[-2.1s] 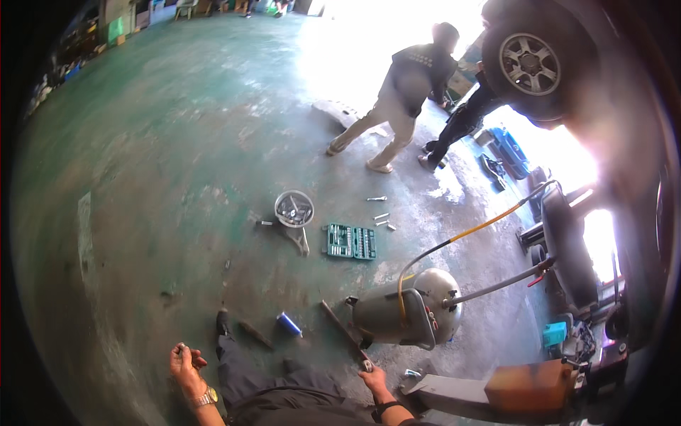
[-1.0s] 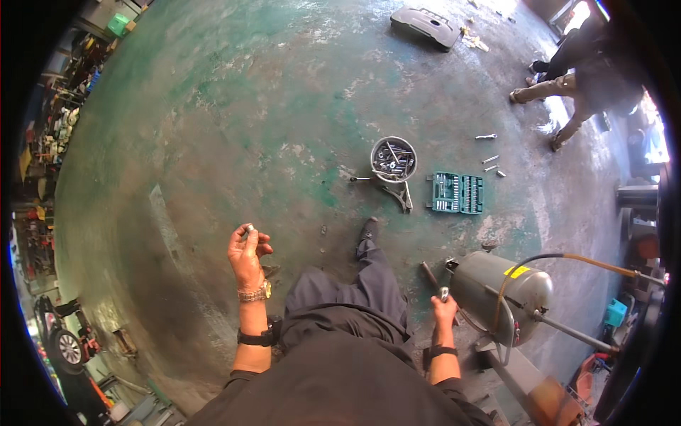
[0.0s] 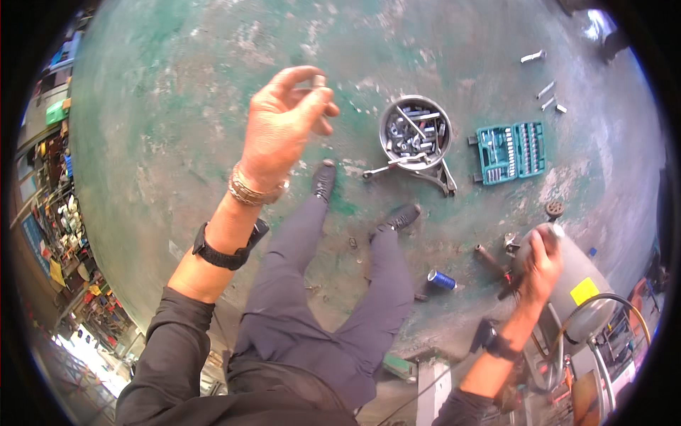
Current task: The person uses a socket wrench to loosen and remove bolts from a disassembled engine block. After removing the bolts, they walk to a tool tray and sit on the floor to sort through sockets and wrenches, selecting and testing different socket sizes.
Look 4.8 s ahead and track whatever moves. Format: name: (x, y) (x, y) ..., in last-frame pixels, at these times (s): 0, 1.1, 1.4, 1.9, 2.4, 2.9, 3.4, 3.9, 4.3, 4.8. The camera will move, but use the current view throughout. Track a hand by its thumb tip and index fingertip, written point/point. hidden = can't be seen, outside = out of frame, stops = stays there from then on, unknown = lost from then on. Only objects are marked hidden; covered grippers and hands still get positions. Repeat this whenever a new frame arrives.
black-handled ratchet wrench: (545, 247) (456, 167) (455, 166) (451, 163) (450, 156) (441, 147) (433, 151) (419, 159) (416, 161) (431, 165)
short chrome socket: (319, 82) (421, 121) (423, 115) (424, 111) (416, 106) (411, 104) (411, 104) (413, 105) (413, 106) (417, 120)
left hand: (328, 90)/(327, 75) (424, 124)/(423, 123) (426, 117)/(427, 117) (428, 114)/(429, 114) (420, 108)/(421, 108) (415, 106)/(416, 106) (415, 106)/(417, 106) (417, 108)/(418, 108) (417, 110)/(419, 109) (419, 122)/(419, 122)
right hand: (538, 234)/(541, 229) (450, 153)/(452, 153) (449, 151)/(451, 151) (442, 153)/(445, 152) (441, 145)/(444, 144) (431, 143)/(435, 142) (423, 148)/(428, 144) (407, 155)/(411, 150) (405, 153)/(406, 151) (436, 151)/(430, 148)

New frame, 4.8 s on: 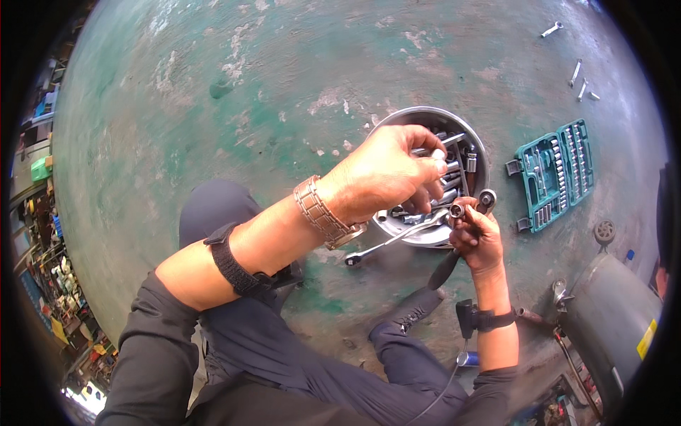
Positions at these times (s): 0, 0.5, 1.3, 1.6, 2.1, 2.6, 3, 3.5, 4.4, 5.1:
black-handled ratchet wrench: (465, 236) (463, 232) (453, 234) (451, 234) (451, 233) (472, 228) (479, 232) (478, 236) (469, 237) (510, 227)
short chrome socket: (438, 157) (434, 189) (427, 203) (426, 206) (426, 209) (432, 210) (451, 212) (461, 211) (457, 209) (449, 180)
chrome socket: (456, 211) (455, 208) (444, 208) (441, 209) (441, 211) (446, 214) hidden hidden hidden hidden
left hand: (448, 163)/(443, 160) (438, 172)/(436, 189) (426, 182)/(437, 214) (426, 186)/(435, 213) (423, 187)/(431, 214) (434, 193)/(435, 206) (453, 214)/(449, 214) (459, 215)/(460, 208) (453, 213)/(449, 209) (448, 186)/(444, 185)
right hand: (472, 207)/(459, 202) (472, 206)/(455, 198) (462, 206)/(445, 201) (460, 205)/(442, 201) (457, 206)/(440, 201) (457, 212)/(450, 201) (458, 225)/(457, 199) (460, 226)/(462, 206) (451, 217)/(454, 210) (506, 195)/(506, 192)

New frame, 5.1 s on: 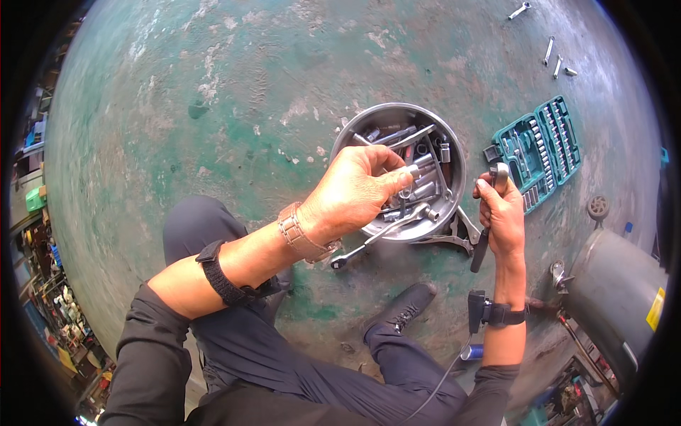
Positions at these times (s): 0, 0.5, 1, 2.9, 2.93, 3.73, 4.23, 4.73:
black-handled ratchet wrench: (491, 213) (455, 210) (431, 179) (431, 170) (431, 171) (441, 194) (442, 198) (434, 206)
short chrome socket: (413, 170) (409, 170) (392, 150) (379, 124) (380, 124) (395, 137) (398, 145) (369, 135)
deep steel socket: hidden hidden hidden hidden hidden hidden (404, 200) (366, 166)
left hand: (412, 176)/(410, 176) (407, 171)/(405, 176) (391, 151)/(390, 156) (377, 127)/(382, 129) (377, 127)/(382, 129) (393, 138)/(392, 143) (395, 148)/(393, 151) (373, 136)/(384, 154)
right hand: (482, 180)/(483, 177) (437, 193)/(439, 185) (409, 169)/(418, 149) (388, 155)/(392, 150) (388, 155)/(392, 150) (420, 186)/(423, 173) (423, 192)/(427, 181) (413, 188)/(415, 176)

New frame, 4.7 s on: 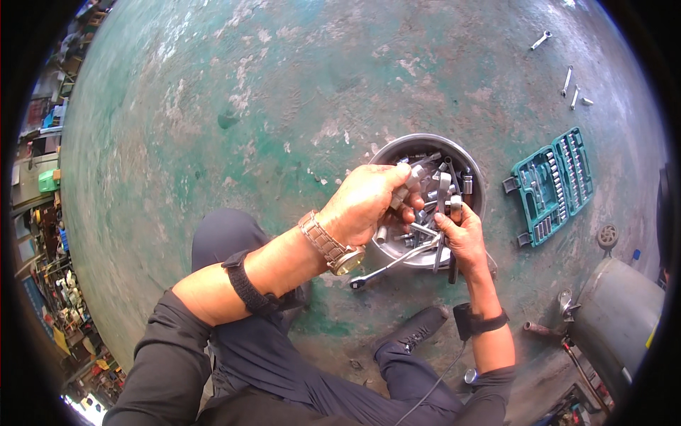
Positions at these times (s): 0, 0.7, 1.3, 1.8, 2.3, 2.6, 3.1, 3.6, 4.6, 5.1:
black-handled ratchet wrench: (454, 234) (444, 206) (454, 199) (459, 189) (445, 184) (445, 178) (439, 175) stops
short chrome socket: (404, 167) (411, 175) (407, 182) (410, 181) (409, 180) (410, 186) (419, 197) (467, 224) (459, 215) (454, 197)
large all-steel ratchet wrench: (441, 213) (433, 188) (449, 180) (451, 176) (442, 173) (460, 168) (483, 214) (491, 246) (480, 237) (503, 219)
deep steel socket: (399, 196) (393, 204) (401, 209) (401, 207) (399, 206) (398, 210) hidden hidden hidden hidden
left hand: (409, 168)/(416, 186) (406, 172)/(412, 185) (405, 180)/(409, 188) (409, 178)/(409, 195) (406, 176)/(408, 193) (408, 182)/(408, 198) (420, 194)/(414, 203) (460, 225)/(464, 223) (452, 226)/(454, 212) (451, 203)/(449, 198)
right hand: (436, 217)/(439, 205) (430, 186)/(432, 173) (446, 175)/(449, 164) (448, 166)/(451, 160) (449, 156)/(444, 149) (474, 154)/(472, 147) (479, 204)/(475, 200) (501, 232)/(483, 214) (469, 230)/(485, 196) (502, 207)/(500, 196)

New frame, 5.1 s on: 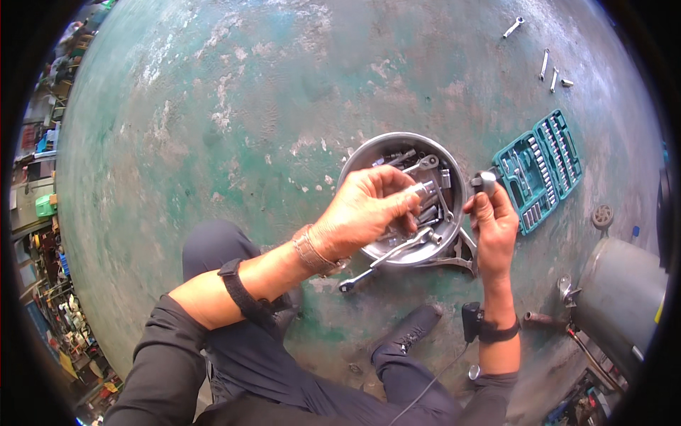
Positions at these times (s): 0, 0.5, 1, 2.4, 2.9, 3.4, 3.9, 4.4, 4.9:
short chrome socket: (421, 190) (406, 186) stops
large all-steel ratchet wrench: (480, 208) (463, 224) (398, 228) (429, 227) (427, 230) (396, 238) (447, 217) (452, 243) (423, 252)
left hand: (418, 195)/(418, 191) (407, 188)/(407, 186) (403, 189)/(404, 189) (403, 187)/(400, 188) (409, 193)/(406, 191) stops
right hand: (477, 195)/(475, 185) (448, 210)/(450, 205) (388, 226)/(393, 209) (415, 215)/(416, 203) (405, 224)/(406, 202) (372, 235)/(365, 209) (433, 227)/(436, 217) (438, 242)/(446, 238) (411, 249)/(410, 248)

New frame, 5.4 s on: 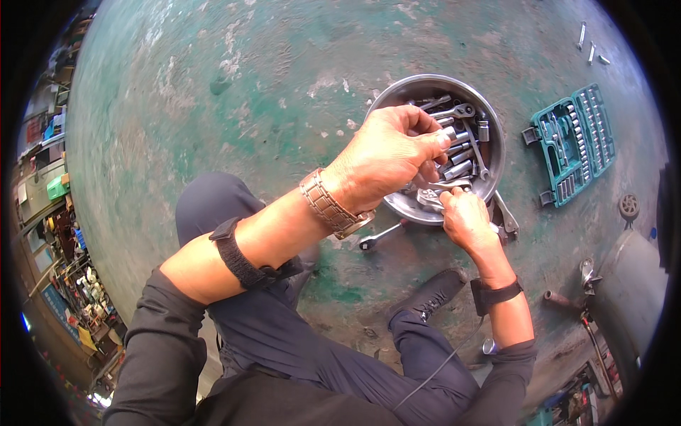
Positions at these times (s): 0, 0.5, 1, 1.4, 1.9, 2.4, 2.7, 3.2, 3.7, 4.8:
short chrome socket: (447, 134) (448, 137) (450, 144) (458, 169) (464, 192) (463, 190) (462, 186) (449, 181) (436, 175) (448, 206)
large all-steel ratchet wrench: (458, 211) (459, 210) (467, 209) (489, 187) (494, 180) (481, 182) (474, 182) (480, 181) (443, 206) (466, 201)
left hand: (448, 139)/(446, 140) (450, 140)/(444, 145) (450, 147)/(447, 152) (461, 173)/(456, 173) (474, 202)/(470, 192) (469, 203)/(468, 183) (467, 200)/(462, 181) (436, 161)/(434, 162) (431, 157)/(442, 164) (451, 219)/(455, 204)
right hand: (449, 208)/(448, 203) (453, 205)/(450, 199) (460, 209)/(464, 198) (484, 192)/(478, 181) (493, 189)/(480, 169) (476, 182)/(465, 163) (472, 181)/(462, 171) (471, 179)/(476, 181) (434, 207)/(433, 208) (418, 208)/(418, 202)

